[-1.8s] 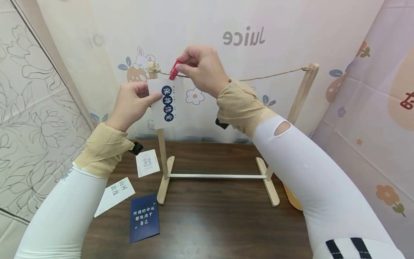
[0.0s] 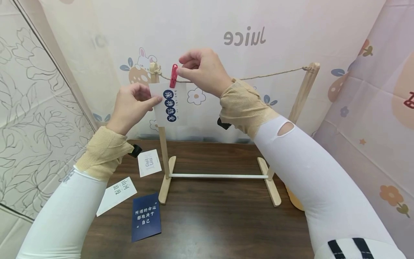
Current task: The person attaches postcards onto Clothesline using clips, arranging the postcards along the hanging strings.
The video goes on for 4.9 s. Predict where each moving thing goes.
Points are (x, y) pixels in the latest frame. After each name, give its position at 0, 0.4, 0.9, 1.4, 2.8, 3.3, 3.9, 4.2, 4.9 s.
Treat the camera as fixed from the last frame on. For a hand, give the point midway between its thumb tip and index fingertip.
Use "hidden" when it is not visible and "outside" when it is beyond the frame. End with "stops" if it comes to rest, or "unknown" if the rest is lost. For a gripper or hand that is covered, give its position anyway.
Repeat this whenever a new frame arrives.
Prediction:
left hand: (164, 96) (161, 98) (160, 104) (160, 113) (159, 140) (158, 148) (160, 160) (162, 166) (163, 180)
right hand: (184, 66) (192, 69) (205, 79) (216, 90) (239, 115) (247, 125) (256, 136) (260, 141) (270, 148)

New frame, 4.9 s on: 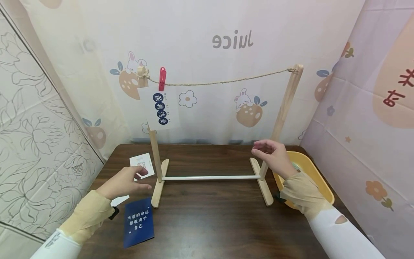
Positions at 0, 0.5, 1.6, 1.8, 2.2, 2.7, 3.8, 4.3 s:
navy blue postcard: (138, 222) (138, 222) (140, 222) (138, 222) (138, 221) (136, 222) (131, 207) (135, 199)
left hand: (155, 184) (154, 194) (148, 209) (147, 210) (147, 210) (142, 212) (132, 193) (135, 192)
right hand: (260, 148) (265, 152) (281, 158) (285, 159) (289, 159) (290, 159) (286, 166) (285, 165)

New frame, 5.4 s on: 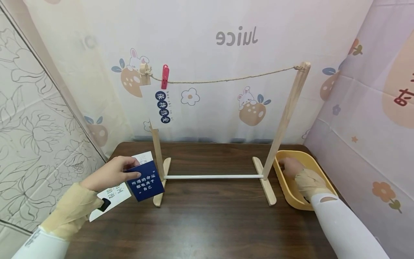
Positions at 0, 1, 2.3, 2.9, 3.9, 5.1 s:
navy blue postcard: (144, 181) (155, 170) (160, 155) (165, 150) (171, 142) (180, 133)
gray clip: (282, 165) hidden hidden (296, 149) (283, 139) (266, 121)
left hand: (146, 176) (155, 166) (160, 148) (166, 142) (173, 134) (182, 124)
right hand: (289, 171) (296, 177) (299, 159) (297, 151) (287, 143) (272, 123)

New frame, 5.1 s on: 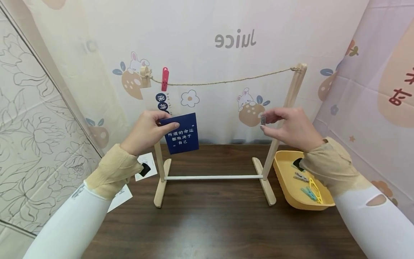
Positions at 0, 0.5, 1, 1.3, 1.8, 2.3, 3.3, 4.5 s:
navy blue postcard: (180, 134) (183, 130) (185, 126) (185, 124) (186, 120) (187, 116) (193, 112) (195, 110)
gray clip: (263, 121) (255, 115) (246, 106) (242, 101) (234, 93) (222, 86) (207, 81) (200, 83)
left hand: (182, 125) (184, 121) (186, 117) (186, 115) (187, 112) (187, 108) (195, 103) (199, 98)
right hand: (270, 124) (263, 116) (254, 106) (250, 99) (242, 91) (231, 84) (217, 74) (207, 77)

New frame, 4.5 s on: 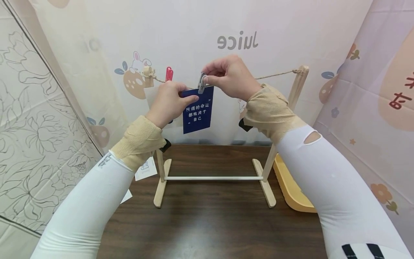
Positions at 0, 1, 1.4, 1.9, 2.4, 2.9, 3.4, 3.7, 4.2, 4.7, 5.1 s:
left hand: (201, 98) (192, 108) (189, 112) (184, 116) (181, 122) (177, 128) (172, 134) (171, 138) (168, 143) (164, 149) (160, 153)
right hand: (210, 77) (210, 75) (210, 74) (220, 73) (232, 82) (242, 94) (250, 105) (255, 111) (262, 120) (270, 128) (274, 134)

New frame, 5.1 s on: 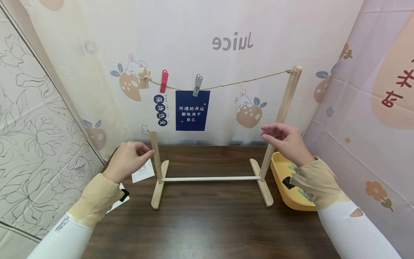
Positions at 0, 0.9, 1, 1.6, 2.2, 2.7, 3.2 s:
white postcard with dark green lettering: (119, 199) (119, 199) (119, 199) (119, 199) (119, 199) (98, 200) (101, 200)
left hand: (157, 154) (144, 167) (142, 168) (133, 179) (134, 192) (138, 197) (141, 199)
right hand: (269, 133) (282, 145) (284, 146) (292, 151) (296, 153) (296, 159) (297, 163)

